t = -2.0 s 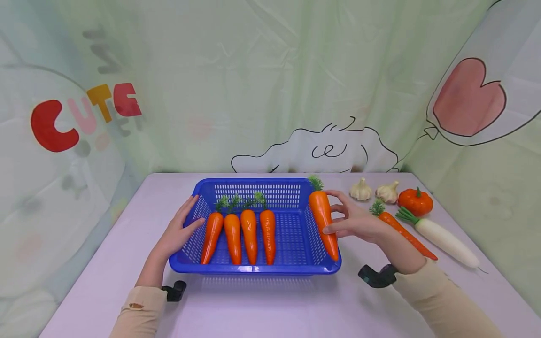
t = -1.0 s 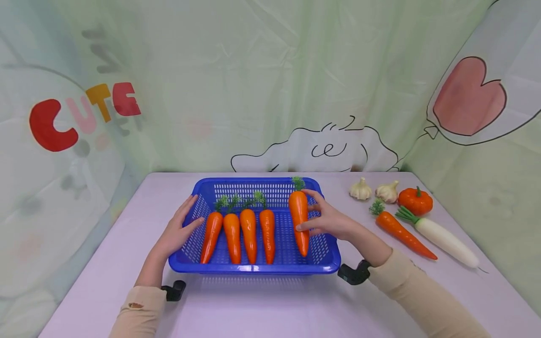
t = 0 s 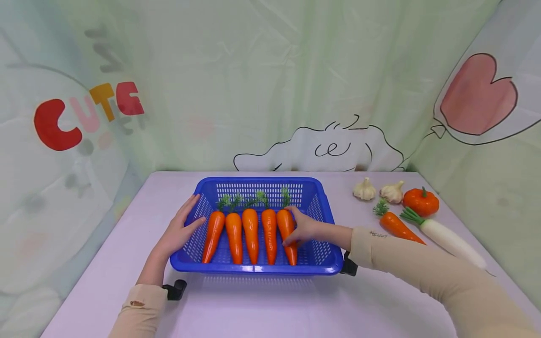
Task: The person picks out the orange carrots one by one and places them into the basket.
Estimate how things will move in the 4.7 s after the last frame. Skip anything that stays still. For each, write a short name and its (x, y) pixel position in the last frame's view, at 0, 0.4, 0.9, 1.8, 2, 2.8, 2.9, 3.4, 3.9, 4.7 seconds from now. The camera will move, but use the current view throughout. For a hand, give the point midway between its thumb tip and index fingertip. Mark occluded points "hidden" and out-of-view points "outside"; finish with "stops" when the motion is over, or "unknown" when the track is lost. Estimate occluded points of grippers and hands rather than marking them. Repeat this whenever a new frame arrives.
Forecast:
right hand: (296, 225) (298, 226) (297, 220) (314, 208) (320, 208) (352, 206) (360, 205) (381, 202) (393, 206) (404, 211)

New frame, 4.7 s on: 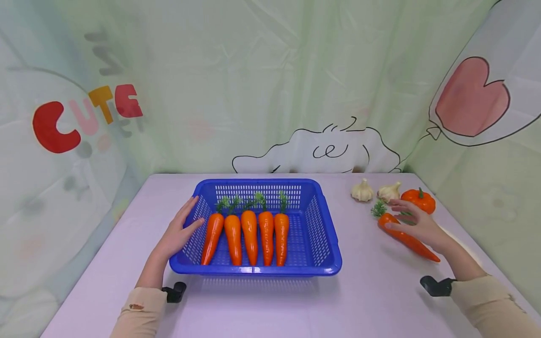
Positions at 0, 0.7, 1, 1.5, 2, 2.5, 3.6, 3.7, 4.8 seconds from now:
orange carrot with green top: (407, 238) (404, 239) (399, 243) (392, 247) (388, 246) (384, 237) (352, 221) (350, 221) (317, 217)
right hand: (401, 212) (396, 222) (392, 229) (393, 234) (391, 233) (390, 222) (362, 203) (360, 203) (327, 201)

